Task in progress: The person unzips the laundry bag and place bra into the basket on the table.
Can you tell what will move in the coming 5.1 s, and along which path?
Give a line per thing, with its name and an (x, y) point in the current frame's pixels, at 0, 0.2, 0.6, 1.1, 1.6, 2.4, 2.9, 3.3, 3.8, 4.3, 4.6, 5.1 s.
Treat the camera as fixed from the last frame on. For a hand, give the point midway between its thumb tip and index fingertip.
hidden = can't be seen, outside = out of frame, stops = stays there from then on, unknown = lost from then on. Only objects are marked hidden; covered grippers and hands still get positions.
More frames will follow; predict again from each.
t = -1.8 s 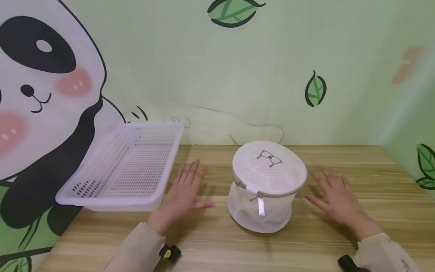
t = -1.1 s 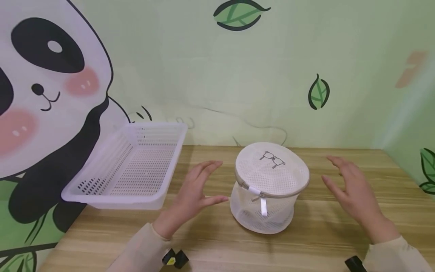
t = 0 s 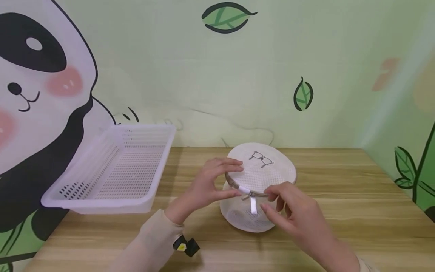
white mesh laundry bag: (258, 187) (258, 186) (260, 187) (256, 187) (256, 187) (257, 187) (257, 188) (256, 187) (256, 188) (254, 188) (252, 188) (249, 189)
left hand: (237, 179) (238, 179) (241, 182) (243, 183) (245, 184) (244, 184) (244, 184) (247, 184) stops
right hand: (257, 195) (251, 198) (247, 195) (250, 192) (253, 191) (261, 192) (262, 192) (259, 191) (256, 194) (260, 196) stops

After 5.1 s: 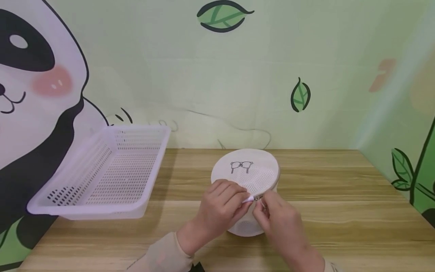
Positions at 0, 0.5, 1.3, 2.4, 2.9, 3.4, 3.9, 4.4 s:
right hand: (256, 202) (256, 198) (271, 187) (267, 198) (261, 205) (257, 206) (258, 204) (261, 207)

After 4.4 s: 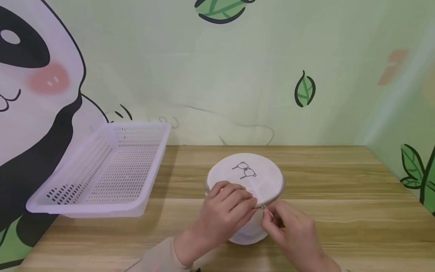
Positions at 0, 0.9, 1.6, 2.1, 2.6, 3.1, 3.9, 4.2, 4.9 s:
left hand: (250, 197) (248, 198) (238, 193) (227, 186) (233, 189) (250, 201) stops
right hand: (262, 208) (271, 199) (278, 194) (279, 193) (271, 198) (263, 205) (256, 210) (257, 210) (260, 208)

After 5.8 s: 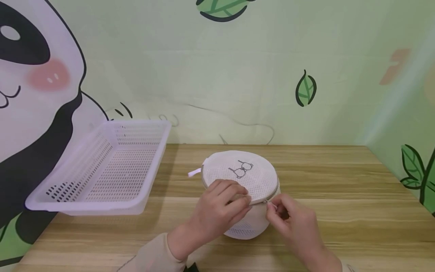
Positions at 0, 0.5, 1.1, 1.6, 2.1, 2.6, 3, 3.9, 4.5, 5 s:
right hand: (265, 202) (267, 200) (273, 195) (266, 199) (263, 202) (260, 206) (257, 209) (258, 207) (257, 204) (264, 198)

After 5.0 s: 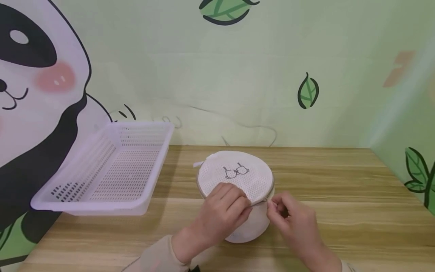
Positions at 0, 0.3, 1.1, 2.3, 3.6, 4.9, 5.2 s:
right hand: (265, 200) (268, 199) (271, 195) (262, 196) (255, 206) (259, 204) (266, 200)

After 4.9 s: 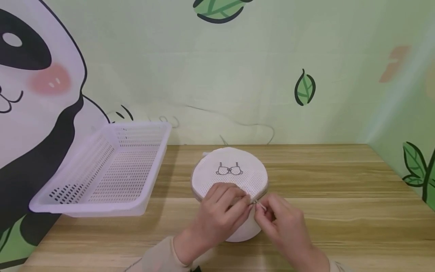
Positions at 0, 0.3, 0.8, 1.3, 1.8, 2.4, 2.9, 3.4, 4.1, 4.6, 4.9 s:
left hand: (245, 195) (243, 194) (238, 194) (233, 189) (235, 190) (244, 193) (241, 189) (242, 191) (241, 192) (235, 190) (230, 188)
right hand: (256, 203) (263, 198) (266, 192) (266, 193) (259, 198) (249, 202) (248, 205) (248, 203) (256, 200) (265, 191) (267, 190)

